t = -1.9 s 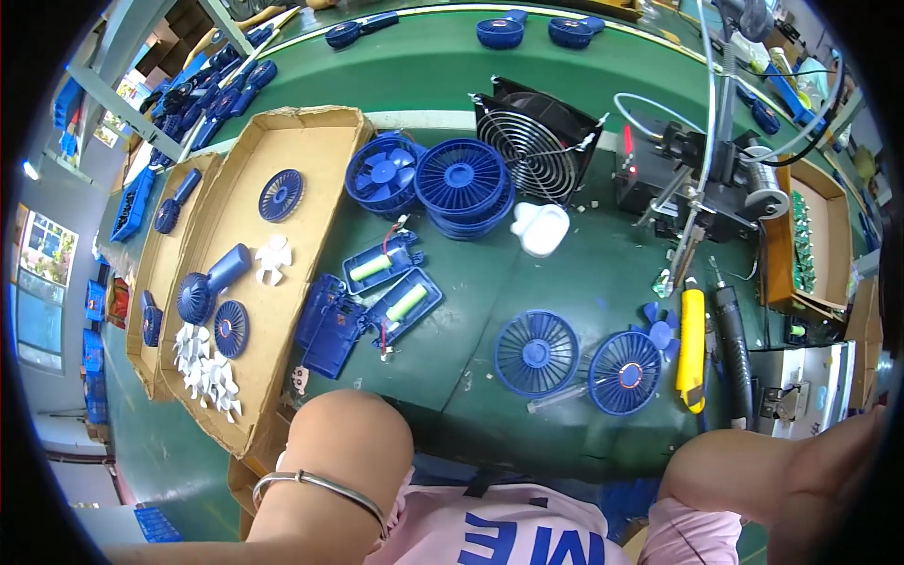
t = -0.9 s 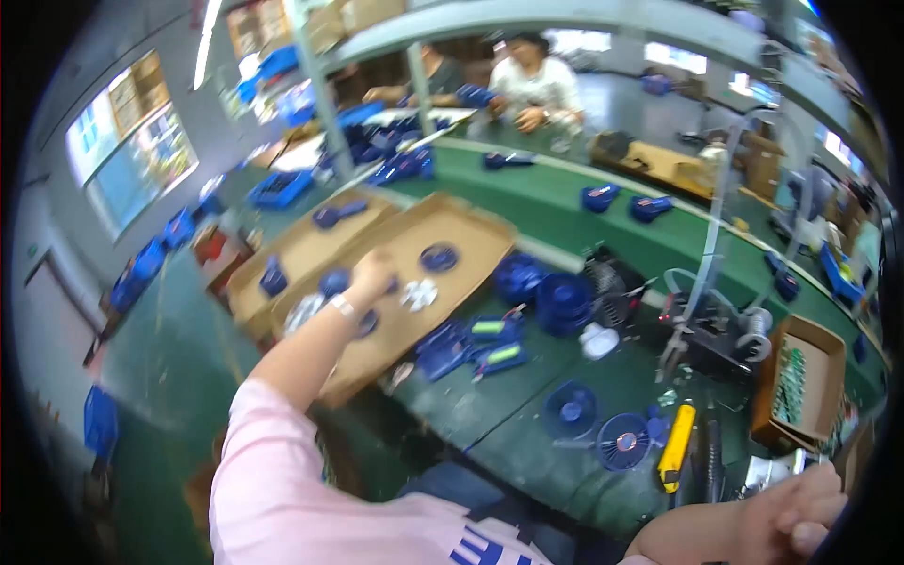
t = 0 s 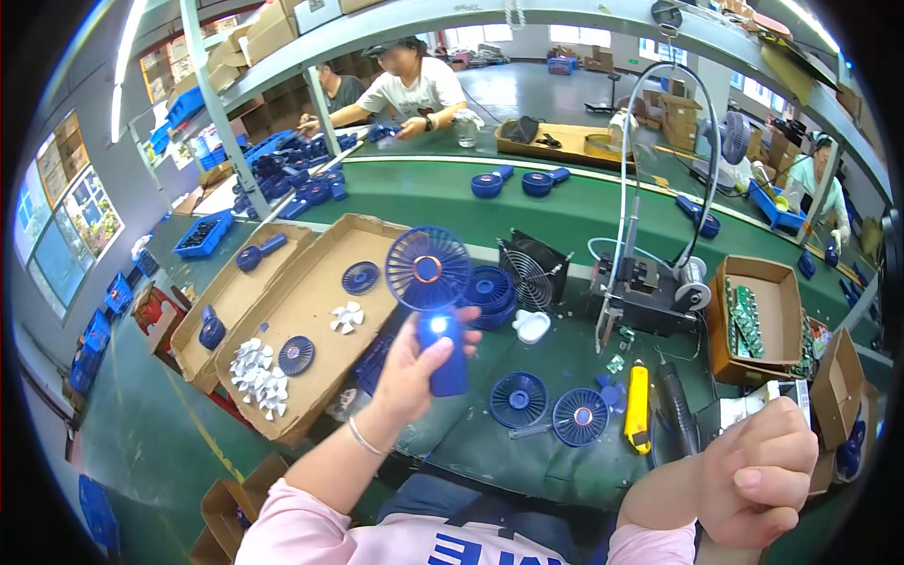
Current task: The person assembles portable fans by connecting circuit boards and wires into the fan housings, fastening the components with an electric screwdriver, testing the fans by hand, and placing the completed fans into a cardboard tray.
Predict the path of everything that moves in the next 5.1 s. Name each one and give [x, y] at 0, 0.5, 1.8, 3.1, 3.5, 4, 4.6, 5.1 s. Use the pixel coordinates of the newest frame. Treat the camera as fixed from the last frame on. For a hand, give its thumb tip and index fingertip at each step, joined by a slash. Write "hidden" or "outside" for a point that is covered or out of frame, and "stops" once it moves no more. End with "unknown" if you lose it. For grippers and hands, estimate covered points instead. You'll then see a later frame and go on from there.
blue handheld fan: [436, 305] [514, 373] [512, 437] [510, 461] [524, 479] [521, 487] [507, 484] [519, 480]
black electric screwdriver: [675, 407] [675, 407] [675, 407] [602, 526] [540, 551] [567, 562] outside outside
left hand: [452, 342]/[450, 304] [518, 399]/[522, 369] [530, 462]/[536, 451] [526, 482]/[535, 481] [529, 511]/[539, 500] [531, 513]/[534, 504] [527, 514]/[533, 500] [539, 506]/[543, 497]

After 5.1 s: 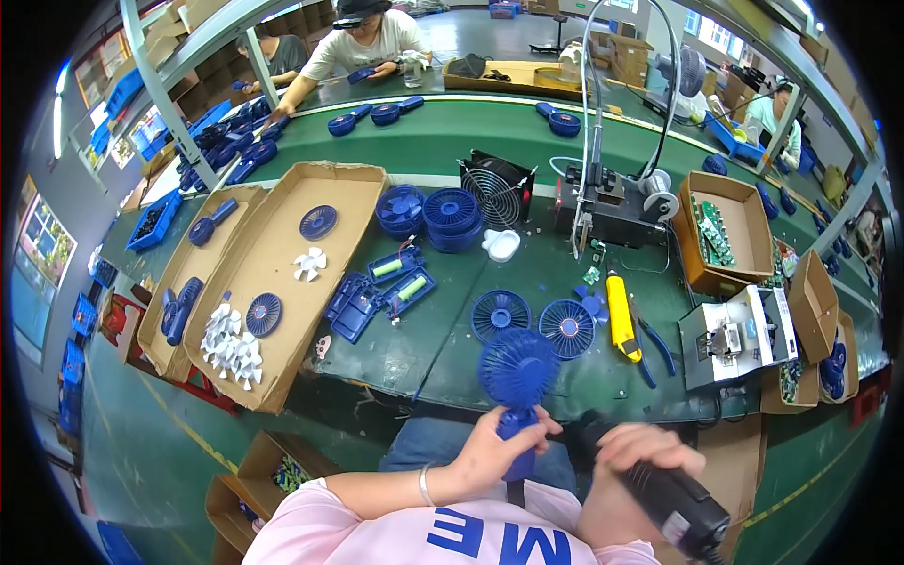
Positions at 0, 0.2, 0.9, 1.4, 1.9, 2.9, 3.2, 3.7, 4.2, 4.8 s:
blue handheld fan: [518, 401] [506, 386] [516, 382] [487, 384] [501, 392] [490, 377] [471, 369] [464, 346] [477, 353] [497, 365]
black electric screwdriver: [653, 482] [739, 350] [665, 341] stops
blue fan handle cover: hidden hidden [527, 410] [553, 374] [577, 339] [590, 348] [590, 348] [511, 382] [483, 386] [497, 404]
left hand: [544, 426]/[546, 416] [504, 396]/[535, 384] [500, 387]/[531, 375] [500, 398]/[502, 375] [498, 386]/[516, 376] [508, 389]/[526, 374] [487, 383]/[502, 369] [472, 356]/[488, 339] [497, 374]/[496, 351] [512, 390]/[518, 359]
right hand: [649, 472]/[667, 446] [747, 345]/[752, 322] [516, 413]/[543, 382] [497, 422]/[526, 401] [554, 365]/[582, 332] [510, 406]/[520, 403] [564, 379]/[573, 361] [516, 414]/[537, 375] [489, 421]/[501, 384] [699, 391]/[668, 371]

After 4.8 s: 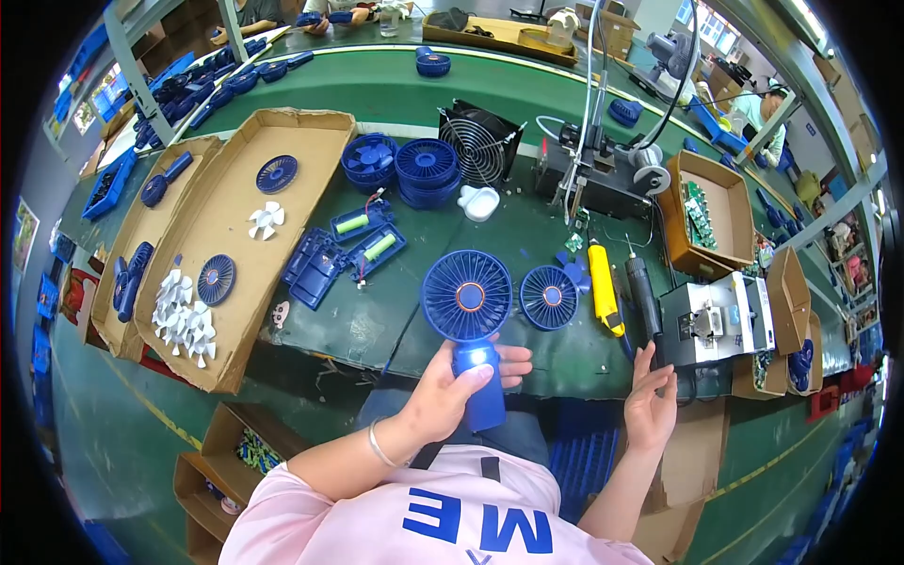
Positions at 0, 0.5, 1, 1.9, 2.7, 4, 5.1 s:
blue handheld fan: [473, 338] [476, 348] [480, 366] [484, 365] [491, 361] [441, 335] [399, 58]
black electric screwdriver: [646, 311] [676, 333] [649, 363] [603, 430] [588, 448] [664, 357] [663, 342]
left hand: [492, 366]/[495, 331] [496, 384]/[502, 347] [502, 397]/[517, 379] [514, 395]/[519, 381] [517, 390]/[521, 379] [402, 314]/[455, 358] [144, 292]/[128, 289]
right hand: [674, 369]/[643, 346] [724, 373]/[714, 347] [671, 364]/[603, 328] [652, 471]/[607, 426] [563, 470]/[607, 448] [709, 377]/[654, 324] [706, 354]/[658, 316]

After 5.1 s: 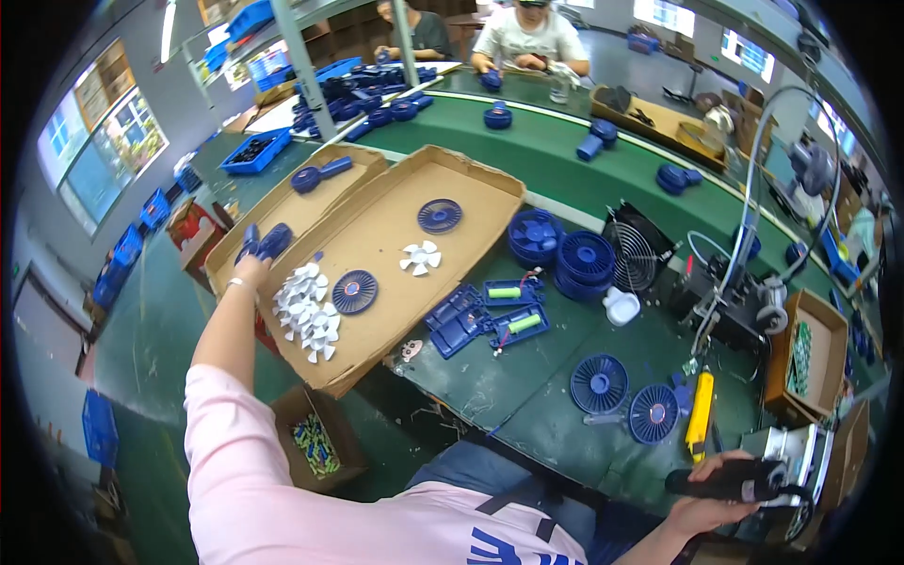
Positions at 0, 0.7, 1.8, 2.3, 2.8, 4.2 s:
blue handheld fan: [270, 246] [548, 383] [558, 448] [569, 460] [584, 467] [579, 505]
black electric screwdriver: [729, 480] [728, 488] [731, 497] [712, 520] [717, 518] [726, 442]
round blue fan grille with copper ring: hidden [557, 341] hidden hidden [599, 432] [610, 491]
left hand: [265, 262]/[249, 252] [548, 427]/[560, 398] [522, 450]/[581, 461] [558, 498]/[595, 476] [582, 524]/[596, 461] [556, 520]/[563, 500]
right hand: [758, 498]/[734, 455] [752, 518]/[734, 445] [752, 535]/[741, 457] [731, 557]/[729, 477] [734, 555]/[731, 479] [581, 524]/[610, 464]

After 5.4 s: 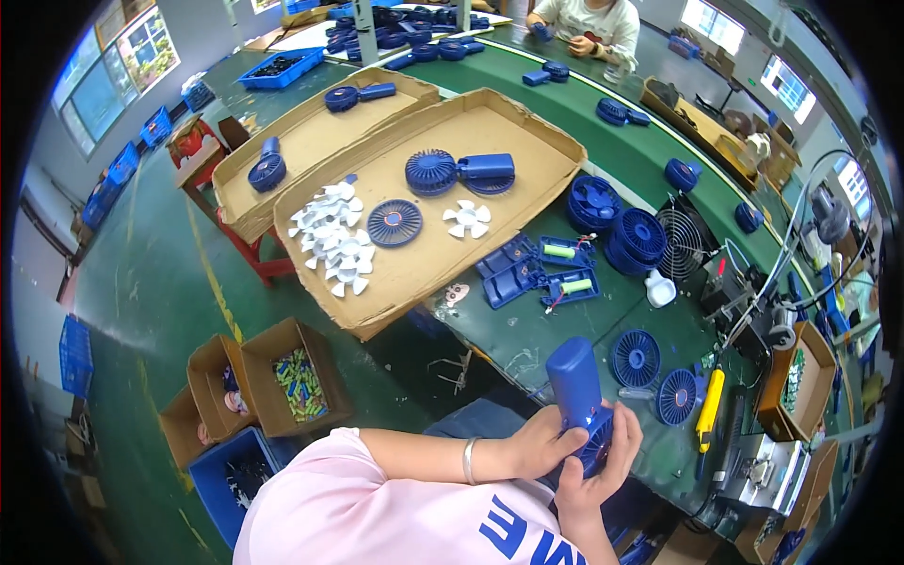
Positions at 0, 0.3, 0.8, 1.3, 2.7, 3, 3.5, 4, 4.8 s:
blue handheld fan: [582, 410] [566, 392] [488, 420] [429, 408] [552, 463] [555, 463] [558, 468] [562, 467] [581, 431]
round blue fan grille with copper ring: [593, 439] [574, 432] [658, 366] stops
round blue fan grille with copper ring: [394, 223] [394, 223] [394, 223] [390, 225] [604, 430] [608, 430] [610, 437] [609, 434] [613, 444]
left hand: [580, 441]/[604, 404] [562, 399]/[588, 410] [517, 428]/[467, 346] [466, 410]/[388, 336] unknown
right hand: [569, 458]/[619, 408] [549, 441]/[598, 398] [587, 341]/[603, 309] [389, 254]/[396, 207] [595, 474]/[605, 409] [596, 477]/[608, 411] [600, 483]/[611, 418] [601, 480]/[612, 415] [660, 410]/[626, 391]

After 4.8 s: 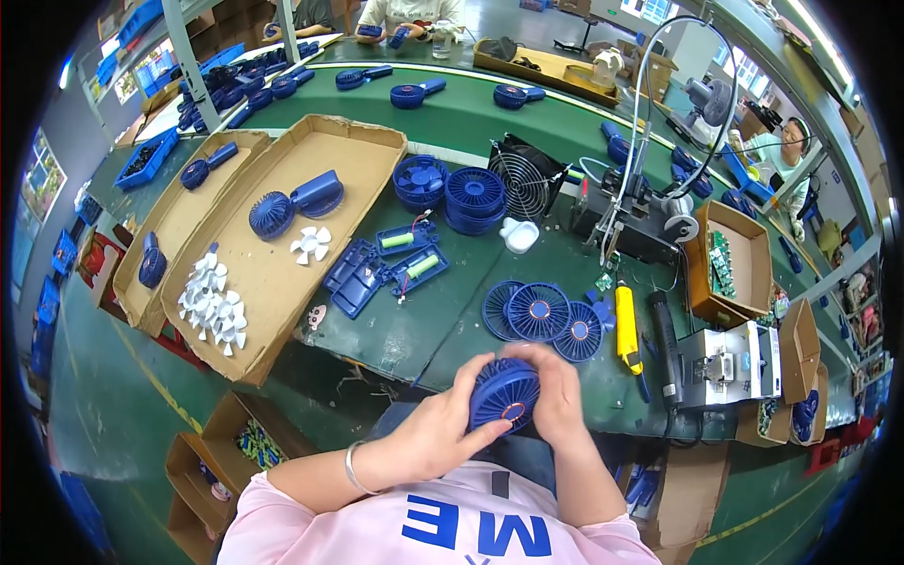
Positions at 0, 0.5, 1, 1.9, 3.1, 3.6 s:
blue handheld fan: [497, 401] [508, 402] [406, 191] [402, 108] stops
round blue fan grille with copper ring: [508, 407] [547, 399] hidden hidden hidden hidden
blue fan with open handle and exposed battery: hidden [580, 173] [580, 173] [575, 166] [540, 140] [519, 441]
left hand: [505, 425]/[484, 354] [500, 436]/[493, 374] [433, 163]/[440, 179] [591, 176]/[572, 162] [518, 174]/[463, 96] [497, 407]/[500, 365]
right hand: [546, 356]/[511, 349] [605, 359]/[544, 356] [603, 385]/[605, 377] [561, 417]/[565, 411] [519, 318]/[519, 278] [532, 453]/[532, 445]

